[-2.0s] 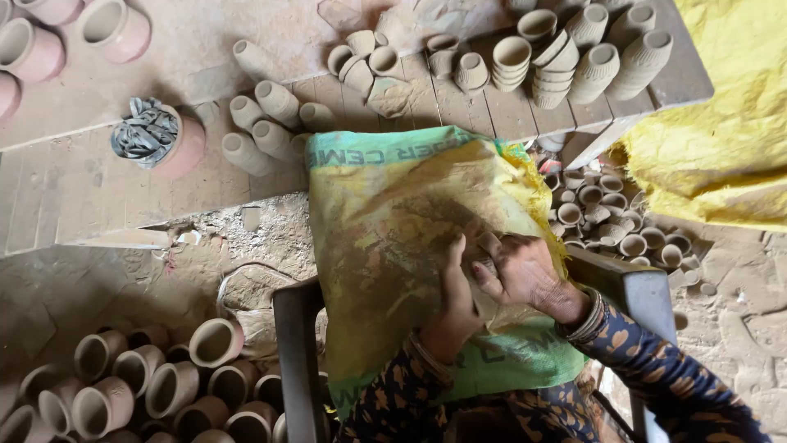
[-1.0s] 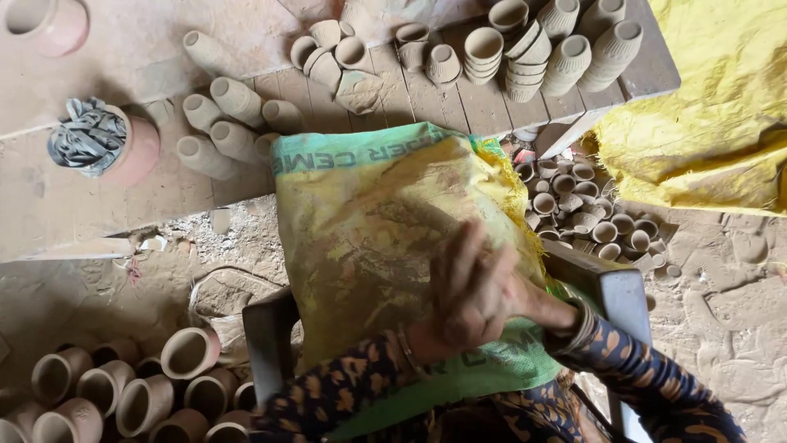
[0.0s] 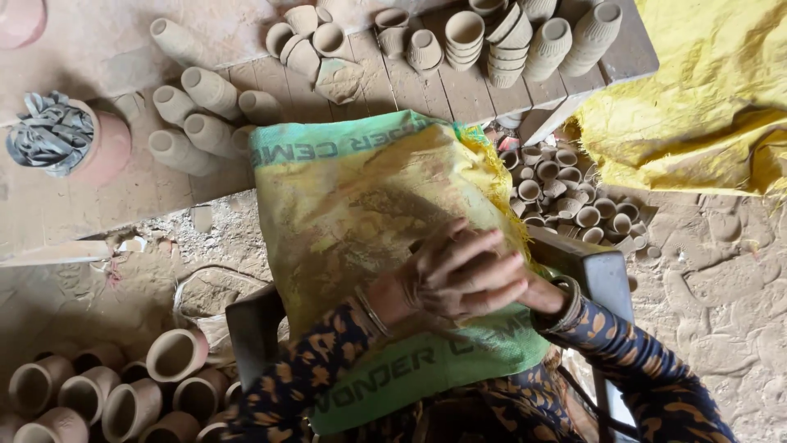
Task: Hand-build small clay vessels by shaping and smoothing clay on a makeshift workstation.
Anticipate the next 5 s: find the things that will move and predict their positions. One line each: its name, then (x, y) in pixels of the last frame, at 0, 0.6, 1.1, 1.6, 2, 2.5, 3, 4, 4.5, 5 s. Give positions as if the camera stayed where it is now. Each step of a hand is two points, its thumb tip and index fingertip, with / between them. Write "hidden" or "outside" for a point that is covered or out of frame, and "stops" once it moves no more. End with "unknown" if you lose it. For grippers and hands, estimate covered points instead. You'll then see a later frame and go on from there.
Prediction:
small clay cup: hidden hidden (464, 280) (500, 240) (486, 246) (470, 239) (475, 246) (478, 247) (484, 241) (473, 273)
piece of sandpaper: hidden hidden (460, 229) (398, 221) (447, 255) (437, 258) (409, 230) (431, 248) (469, 264) (451, 286)
left hand: (462, 242)/(467, 210) (531, 313)/(527, 298) (445, 205)/(459, 197) (396, 227)/(379, 181) (516, 300)/(509, 260) (495, 274)/(488, 256) (445, 270)/(464, 249) (464, 282)/(472, 263) (491, 291)/(480, 253) (484, 300)/(473, 279)
right hand: (506, 226)/(507, 216) (458, 256)/(456, 254) (456, 278)/(457, 255) (475, 273)/(484, 220) (489, 228)/(469, 225) (478, 228)/(470, 228) (479, 213)/(455, 228) (483, 217)/(471, 221) (505, 233)/(474, 214) (479, 247)/(451, 246)

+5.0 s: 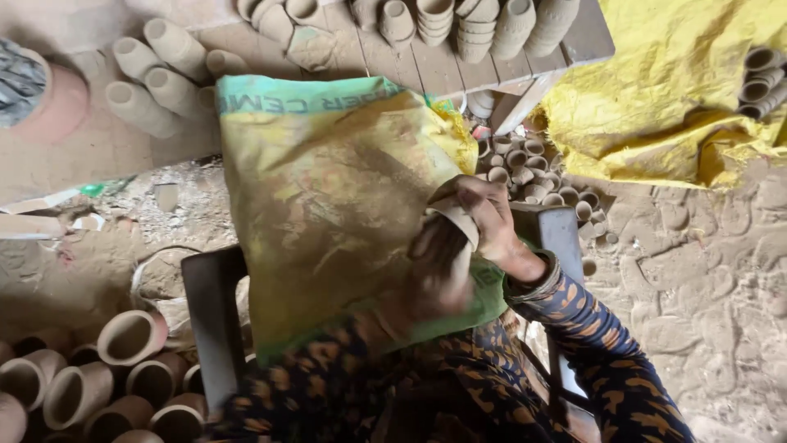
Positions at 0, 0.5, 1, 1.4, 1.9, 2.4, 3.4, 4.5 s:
small clay cup: (455, 219) (474, 184) (480, 199) (465, 212) (444, 231) (431, 239) (463, 187) (474, 187)
piece of sandpaper: (433, 224) (468, 208) (427, 238) (421, 227) (414, 216) (426, 182) (250, 83) (184, 201)
left hand: (465, 240)/(456, 215) (478, 256)/(479, 228) (433, 247)/(420, 199) (486, 304)/(533, 285) (434, 224)/(427, 187) (446, 191)/(446, 154) (263, 96)/(251, 60) (171, 162)/(192, 198)
right hand: (462, 191)/(435, 194) (472, 171)/(462, 163) (502, 161)/(458, 172) (442, 220)/(423, 226) (445, 228)/(434, 214) (429, 223)/(421, 217) (497, 167)/(466, 178) (512, 166)/(475, 172)

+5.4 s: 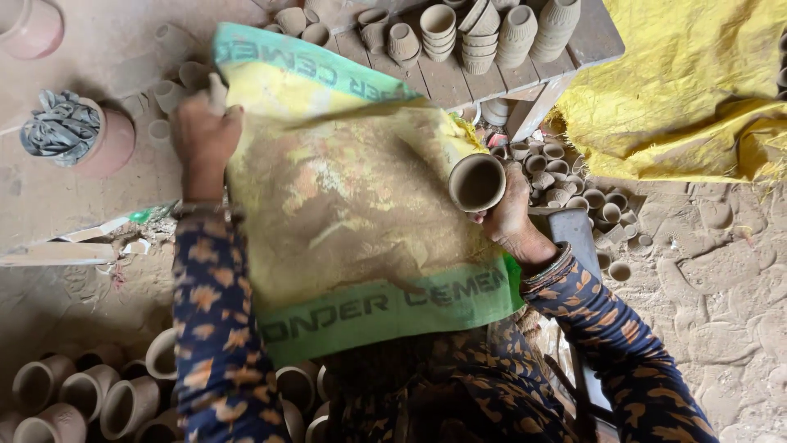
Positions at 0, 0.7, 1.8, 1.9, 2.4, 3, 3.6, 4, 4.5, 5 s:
small clay cup: (477, 183) (426, 233) (480, 186) (477, 189) (458, 202) (451, 206) (462, 215) (485, 181) (463, 157) (470, 156)
piece of sandpaper: (216, 94) (272, 170) (477, 119) (508, 196) (446, 218) (442, 190) (459, 171) (413, 181) (413, 199) (398, 185)
yellow and green cement sack: (363, 203) (374, 246) (390, 240) stops
left hand: (242, 107)/(228, 109) (280, 188)/(278, 177) (509, 130)/(495, 29) (519, 194)/(533, 125) (442, 164)/(467, 157) (449, 147)/(470, 148) (439, 148)/(462, 150) (389, 149)/(415, 132) (396, 183)/(397, 169) (399, 201)/(397, 175)
right hand: (510, 157)/(475, 172) (440, 204)/(423, 222) (496, 156)/(468, 158) (494, 176)/(476, 158) (460, 188)/(463, 183) (459, 188)/(457, 178) (469, 195)/(449, 190) (506, 143)/(460, 161) (502, 122)/(450, 148) (500, 123)/(456, 139)

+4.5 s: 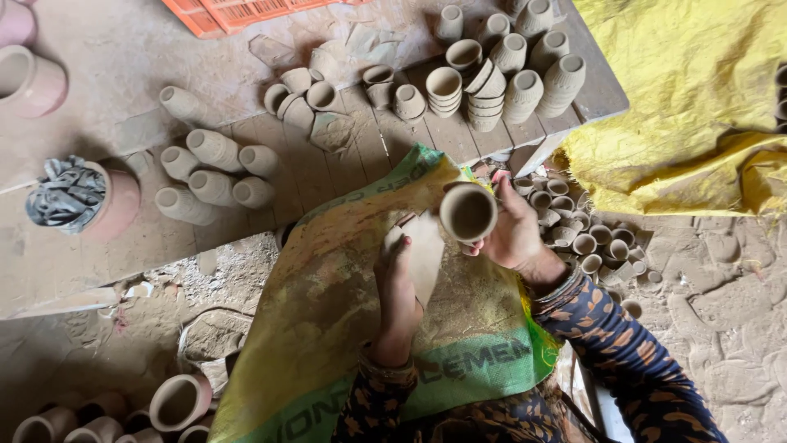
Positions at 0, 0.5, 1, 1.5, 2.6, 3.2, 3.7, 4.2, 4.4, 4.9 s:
small clay cup: (469, 212) (476, 213) (479, 230) (489, 226) (518, 221) (487, 216) (480, 236) (475, 234) (475, 234) (482, 221)
piece of sandpaper: (421, 252) (406, 241) (461, 234) (480, 268) (414, 257) (409, 265) (415, 246) (417, 230) (458, 253) (402, 255)
left hand: (404, 239)/(404, 222) (407, 256)/(405, 232) (491, 262)/(487, 239) (491, 263)/(497, 247) (407, 261)/(408, 244) (397, 258)/(397, 237) (475, 265)/(476, 243) (467, 255)/(471, 238) (480, 264)/(481, 252) (402, 262)/(398, 236)
right hand: (505, 179)/(455, 202) (503, 183)/(461, 195) (488, 200)/(464, 214) (498, 204)/(472, 213) (539, 187)/(486, 213) (509, 185)/(465, 204) (487, 197)/(461, 213) (478, 209)/(460, 223) (472, 208)/(460, 212) (502, 184)/(465, 193)

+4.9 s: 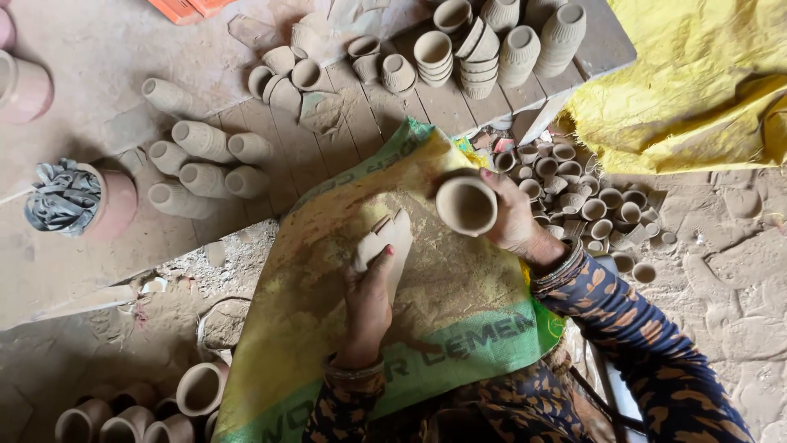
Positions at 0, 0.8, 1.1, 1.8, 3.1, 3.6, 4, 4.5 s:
small clay cup: (467, 206) (458, 217) (460, 215) (454, 219) (454, 220) (483, 205) (504, 209) (490, 193)
piece of sandpaper: (387, 246) (390, 234) (442, 234) (444, 236) (407, 219) (414, 235) (298, 204) (236, 260)
left hand: (387, 253)/(383, 227) (446, 242)/(446, 222) (473, 243)/(467, 227) (468, 234)/(454, 217) (444, 247)/(442, 224) (409, 235)/(405, 210) (284, 200)/(275, 172) (219, 264)/(214, 249)
right hand: (485, 167)/(449, 177) (462, 174)/(440, 195) (459, 187)/(450, 192) (448, 199)/(433, 205) (447, 195)/(437, 213) (482, 183)/(458, 187) (521, 175)/(467, 204) (493, 198)/(476, 176)

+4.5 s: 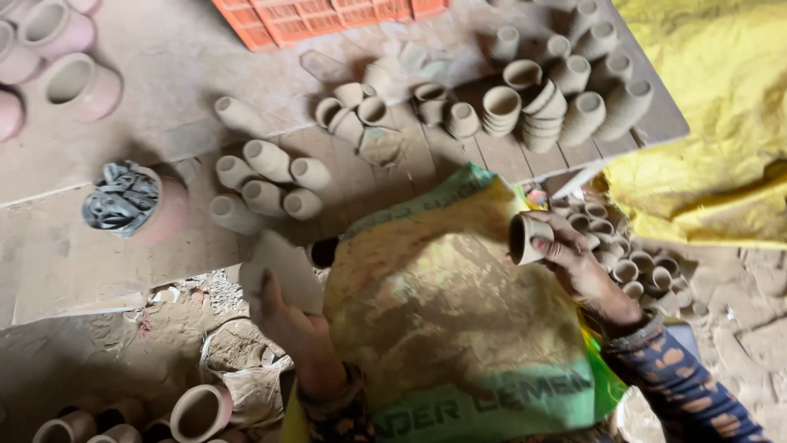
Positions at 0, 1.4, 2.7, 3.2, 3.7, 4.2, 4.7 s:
small clay cup: (530, 239) (329, 185) (299, 194) stops
piece of sandpaper: (283, 273) (318, 286) (327, 293) (323, 284) (319, 275) (319, 261) (316, 261)
ribbed clay cup: (382, 78) (382, 78) (382, 78) (364, 64) (374, 81) (397, 149) (418, 110)
small clay cup: hidden hidden hidden hidden (379, 62) (403, 128) (406, 173)
left hand: (269, 276)/(263, 261) (311, 289)/(309, 277) (321, 293)/(319, 287) unknown
right hand: (543, 242)/(523, 220) (315, 204)/(319, 176) (349, 126)/(360, 118) (367, 82)/(372, 35) (379, 104)/(392, 81) (421, 162)/(410, 135) (439, 120)/(436, 113)

